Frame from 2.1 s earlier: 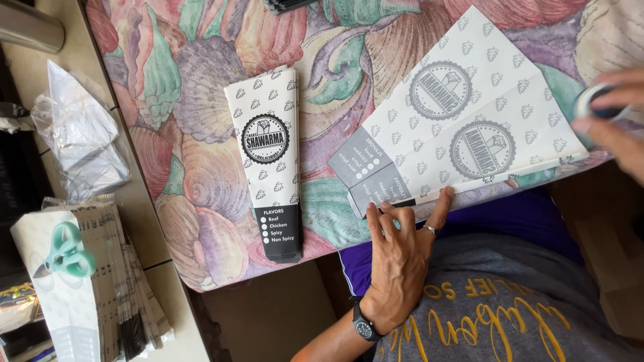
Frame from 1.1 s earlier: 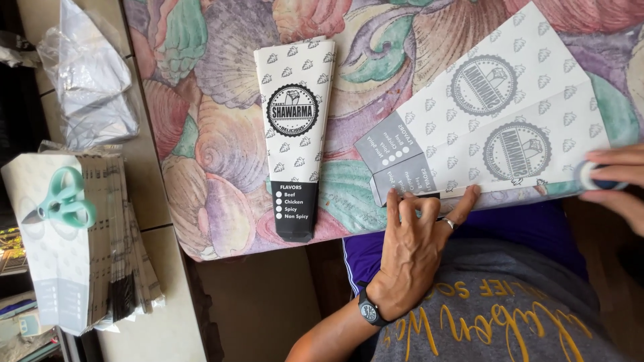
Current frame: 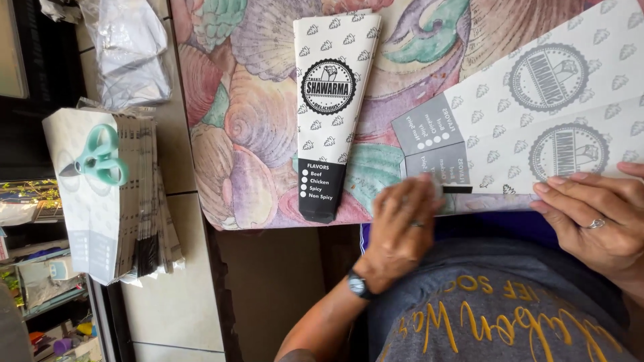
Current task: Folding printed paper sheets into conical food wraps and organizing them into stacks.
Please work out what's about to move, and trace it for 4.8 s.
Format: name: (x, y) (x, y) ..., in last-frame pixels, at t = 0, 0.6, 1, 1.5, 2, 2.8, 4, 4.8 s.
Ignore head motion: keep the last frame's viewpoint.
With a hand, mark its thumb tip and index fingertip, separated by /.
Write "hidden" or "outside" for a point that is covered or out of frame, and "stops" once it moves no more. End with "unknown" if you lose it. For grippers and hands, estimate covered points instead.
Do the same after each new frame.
printed shawarma wrapper sheet: (543, 121) (541, 123) (549, 117) (548, 121) (555, 147) (552, 158) (549, 165) (544, 162)
small round white cap with dark center: (431, 191) (403, 183) (365, 179) stops
left hand: (441, 205)/(438, 193) (414, 199)/(416, 188) (453, 132)/(440, 94) (475, 130)/(441, 90) (473, 180)/(484, 173) (464, 200)/(480, 183) (460, 195)/(465, 187) (462, 198)/(483, 188)
right hand: (535, 194)/(539, 188) (536, 194)/(537, 190) (527, 194)/(531, 189) (528, 195)/(532, 191) (526, 199)/(532, 188) (569, 181)/(560, 182) (626, 203)/(609, 183) (628, 197)/(615, 184)

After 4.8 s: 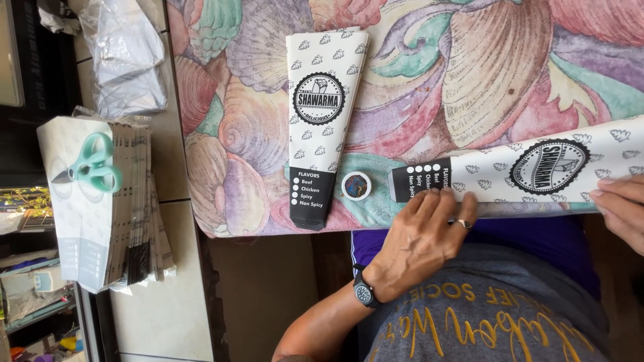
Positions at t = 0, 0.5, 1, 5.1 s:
left hand: (451, 205)/(470, 195) (479, 223)/(469, 210) (471, 223)/(510, 201) (347, 156)/(302, 143)

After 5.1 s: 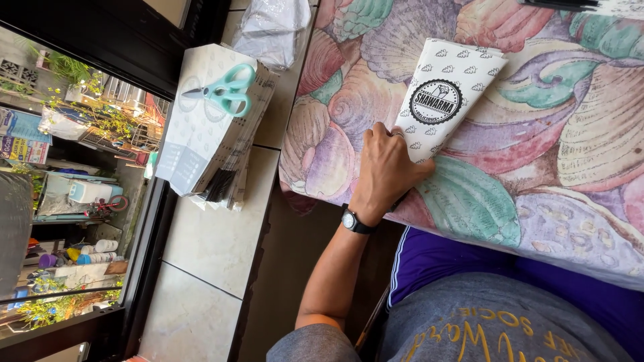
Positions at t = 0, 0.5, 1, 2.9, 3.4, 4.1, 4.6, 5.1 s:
printed shawarma wrapper sheet: (206, 121) (206, 121) (206, 121) (192, 114) (190, 116) (192, 112) (184, 112) (163, 111)
stack of folded shawarma wraps: (431, 119) (421, 111) (425, 105) (418, 136) stops
teal-handled scissors: (221, 92) (221, 92) (221, 92) (221, 92) (228, 96) (261, 57) (316, 30) (243, 71)
left hand: (433, 162)/(393, 139) (414, 152)/(394, 133) (418, 149)/(372, 154) (229, 138)/(227, 137) (230, 139)/(228, 135) (233, 142)/(228, 137) (214, 135)/(220, 148) (186, 149)/(191, 148)

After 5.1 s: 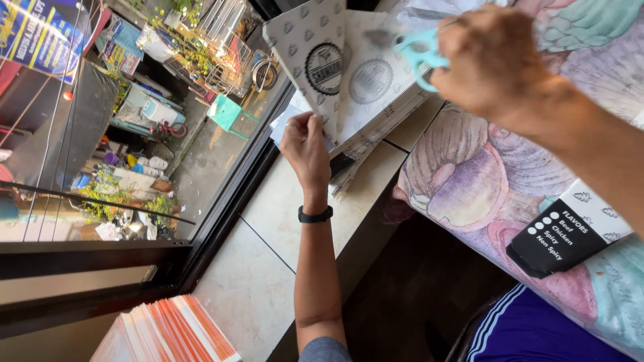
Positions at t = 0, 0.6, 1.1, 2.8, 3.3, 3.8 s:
printed shawarma wrapper sheet: (316, 70) outside outside outside outside outside
teal-handled scissors: (418, 50) (389, 62) stops
left hand: (314, 117)/(318, 117) (222, 100)/(206, 107) outside outside outside outside
right hand: (435, 54)/(454, 63) (577, 148)/(582, 109) outside outside unknown

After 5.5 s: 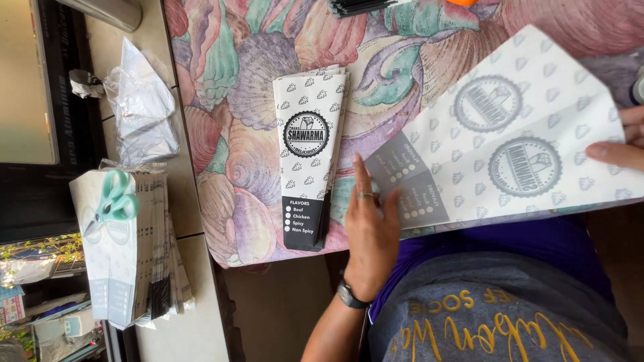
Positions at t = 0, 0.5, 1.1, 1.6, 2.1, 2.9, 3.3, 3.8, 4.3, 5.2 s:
left hand: (397, 191)/(356, 161) (460, 216)/(459, 209) (466, 212)/(461, 209) (463, 216)/(457, 209) (464, 215)/(459, 207) (462, 217)/(458, 205) (452, 219)/(456, 207) (410, 226)/(401, 220) (410, 217)/(402, 216) (423, 232)/(434, 214)
right hand: (588, 149)/(581, 131) (586, 157)/(589, 127) (499, 208)/(498, 196) (503, 215)/(494, 200) (505, 214)/(494, 202) (486, 200)/(490, 199) (476, 205)/(483, 206) (478, 204)/(480, 207) (482, 204)/(479, 199) (480, 204)/(482, 201)

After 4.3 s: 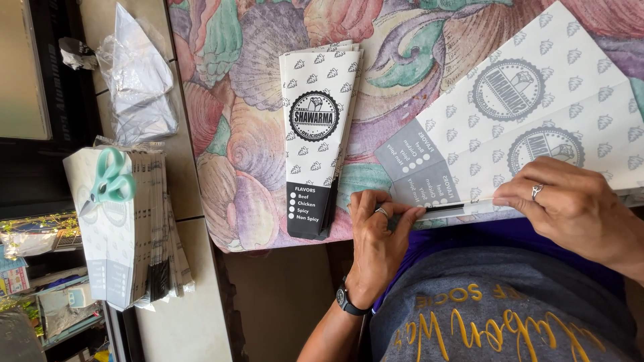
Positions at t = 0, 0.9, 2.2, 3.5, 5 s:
left hand: (421, 209)/(413, 208) (433, 225)/(447, 206) (485, 257)/(509, 191) (444, 212)/(520, 191) (433, 216)/(516, 195)
right hand: (500, 198)/(496, 193) (495, 198)/(498, 194) (540, 183)/(545, 185) (570, 180)/(586, 184) outside

